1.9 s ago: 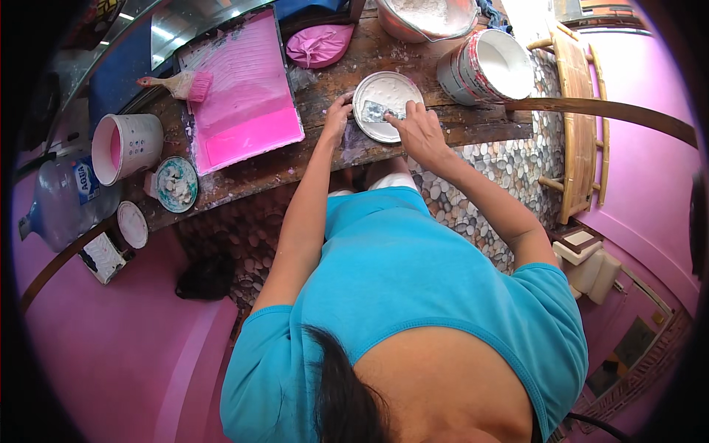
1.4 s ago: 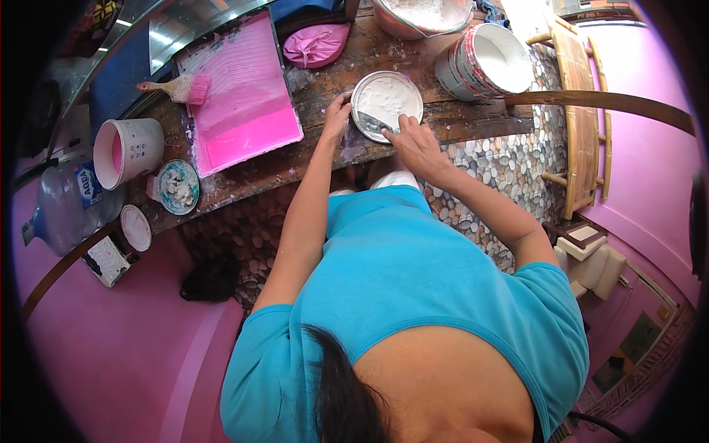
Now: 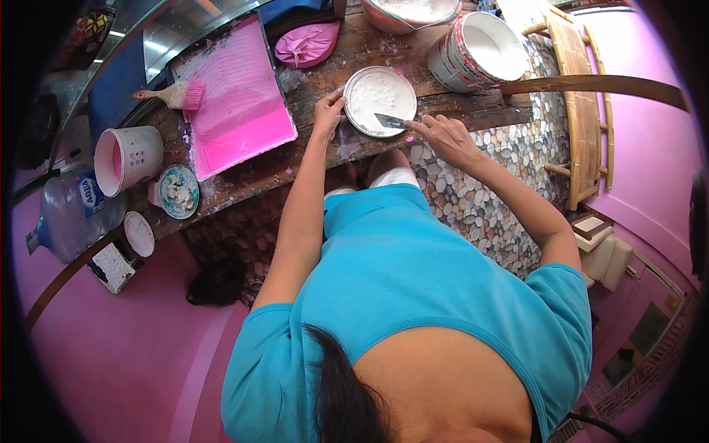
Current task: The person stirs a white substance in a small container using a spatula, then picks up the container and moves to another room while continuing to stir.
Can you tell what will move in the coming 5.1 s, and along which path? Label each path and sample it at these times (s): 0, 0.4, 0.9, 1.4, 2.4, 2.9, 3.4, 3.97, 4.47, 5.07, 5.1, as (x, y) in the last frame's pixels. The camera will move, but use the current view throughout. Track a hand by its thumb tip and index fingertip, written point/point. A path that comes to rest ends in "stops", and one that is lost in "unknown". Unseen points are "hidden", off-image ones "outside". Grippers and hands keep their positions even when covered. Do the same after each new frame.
metal putty knife: (403, 124) (391, 124) (412, 112) (421, 123) (422, 102) (423, 100) (420, 111) (422, 118) (418, 122) (414, 117) (413, 117)
left hand: (345, 96)/(346, 87) (346, 97)/(346, 87) (345, 97)/(346, 87) (335, 106)/(338, 93) (374, 126)/(332, 90) (374, 133)/(331, 94) (369, 134)/(337, 89) stops
right hand: (429, 135)/(409, 120) (414, 139)/(394, 119) (425, 124)/(417, 107) (439, 124)/(431, 121) (435, 97)/(434, 94) (435, 95)/(434, 91) (434, 109)/(431, 106) (440, 118)/(433, 111) (439, 123)/(429, 114) (427, 111)/(424, 110) (425, 111)/(423, 110)

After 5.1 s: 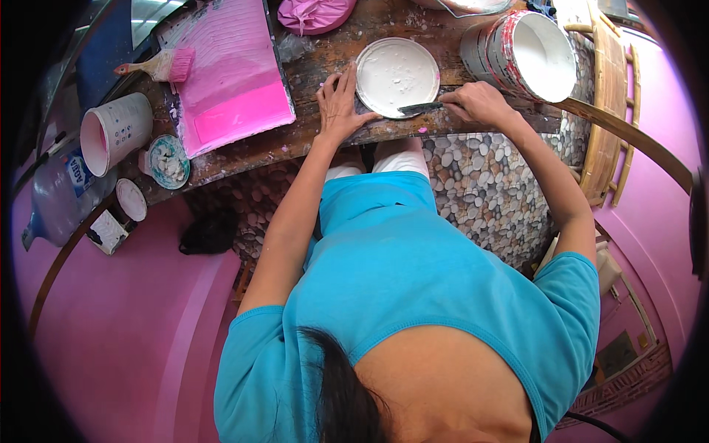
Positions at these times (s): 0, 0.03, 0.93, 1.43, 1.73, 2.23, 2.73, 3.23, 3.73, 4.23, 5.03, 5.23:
metal putty knife: (432, 106) (431, 106) (439, 109) (428, 116) (430, 113) (424, 119) (419, 118) (418, 114) (416, 117) (413, 120) (427, 110) (429, 109)
right hand: (448, 104)/(445, 99) (446, 104)/(444, 100) (457, 111)/(453, 106) (447, 125)/(443, 115) (447, 117)/(444, 108) (440, 126)/(437, 116) (436, 125)/(432, 116) (436, 123)/(433, 114) (431, 122)/(429, 113) (426, 132)/(425, 124) (443, 118)/(442, 112) (446, 113)/(446, 109)

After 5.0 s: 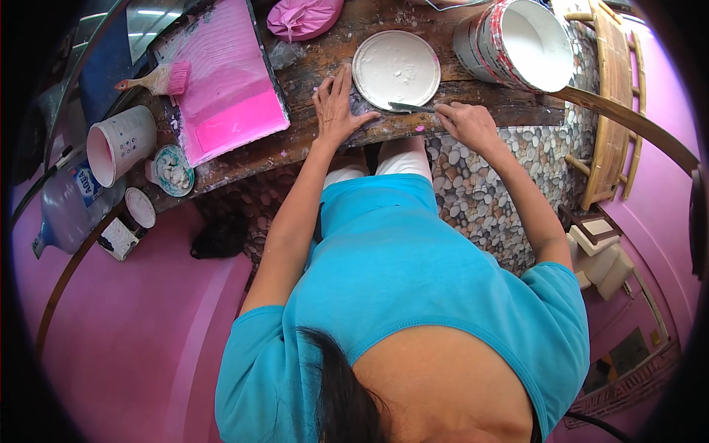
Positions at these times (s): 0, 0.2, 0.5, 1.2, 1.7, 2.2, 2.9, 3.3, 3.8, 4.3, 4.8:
metal putty knife: (423, 109) (426, 108) (425, 106) (440, 84) (438, 81) (433, 105) (423, 111) (425, 108) (423, 113) (421, 113) (415, 115)
right hand: (439, 116)/(439, 110) (443, 111)/(443, 107) (444, 114)/(442, 106) (456, 95)/(456, 85) (456, 102)/(451, 89) (450, 112)/(448, 103) (440, 120)/(439, 112) (440, 113)/(439, 106) (438, 122)/(436, 113) (434, 122)/(434, 114) (429, 121)/(430, 116)

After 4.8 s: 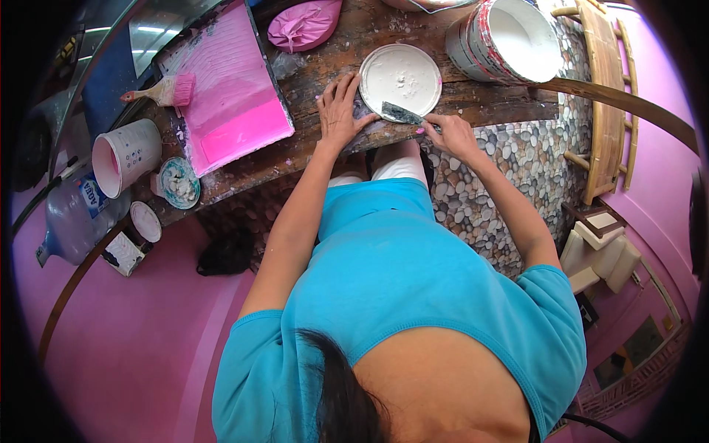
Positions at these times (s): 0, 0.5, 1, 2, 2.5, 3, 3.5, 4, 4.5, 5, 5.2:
metal putty knife: (414, 119) (417, 113) (428, 106) (397, 122) (405, 118) (428, 103) (414, 107) (406, 124) (388, 112) (380, 108) (383, 106)
right hand: (428, 124)/(430, 119) (430, 120)/(431, 115) (443, 117)/(444, 108) (412, 133)/(409, 125) (418, 126)/(416, 121) (435, 115)/(434, 107) (424, 120)/(420, 109) (418, 137)/(412, 123) (399, 123)/(394, 114) (386, 121)/(384, 109) (388, 118)/(385, 110)

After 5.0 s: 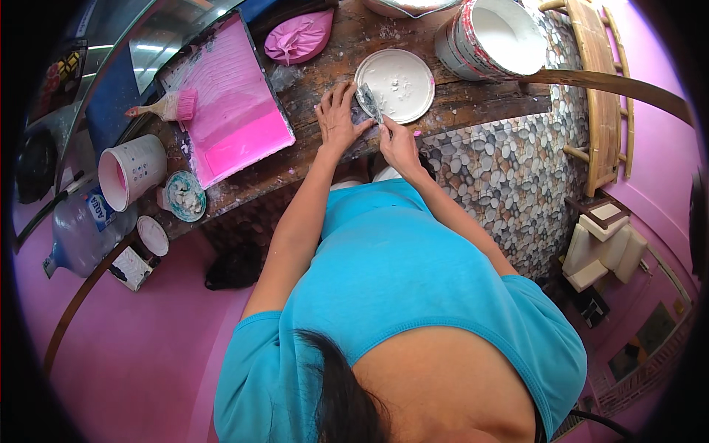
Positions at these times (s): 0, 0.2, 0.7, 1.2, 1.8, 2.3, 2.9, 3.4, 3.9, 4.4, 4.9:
metal putty knife: (377, 114) (380, 112) (422, 110) (419, 123) (460, 121) (466, 111) (460, 107) (448, 114) (444, 119) (432, 119) (443, 121)
left hand: (373, 123)/(357, 84) (374, 122)/(355, 83) (377, 121)/(356, 85) (371, 102)/(355, 90) (372, 103)/(354, 83) (382, 119)/(364, 83) stops
right hand: (383, 126)/(381, 114) (386, 123)/(382, 116) (433, 129)/(428, 112) (428, 136)/(422, 116) (470, 124)/(458, 106) (476, 112)/(463, 98) (473, 110)/(457, 97) (458, 117)/(443, 103) (454, 123)/(443, 106) (445, 125)/(435, 108) (455, 126)/(444, 109)

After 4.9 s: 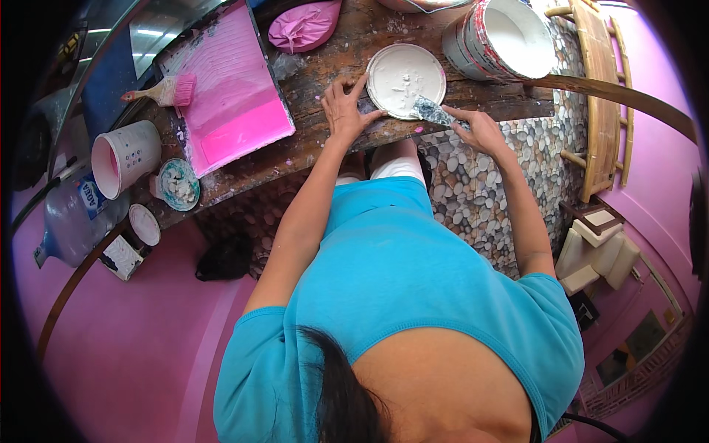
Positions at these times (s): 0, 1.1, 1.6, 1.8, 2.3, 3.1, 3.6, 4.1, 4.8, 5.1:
metal putty knife: (444, 119) (409, 122) (420, 117) (417, 122) (402, 117) (423, 99) (405, 122) (408, 100) (416, 85) (417, 89)
left hand: (384, 113)/(368, 76) (380, 115)/(367, 77) (372, 116)/(366, 77) (372, 114)/(366, 77) (369, 112)/(367, 77) (369, 107)/(365, 73) (371, 111)/(368, 76) (372, 112)/(368, 78) (365, 122)/(357, 87) (334, 163)/(327, 136)
right hand: (456, 124)/(446, 106) (434, 142)/(418, 121) (436, 130)/(421, 109) (435, 136)/(420, 114) (417, 130)/(406, 108) (438, 121)/(429, 97) (418, 138)/(411, 115) (411, 118)/(415, 94) (421, 98)/(418, 79) (421, 102)/(417, 86)

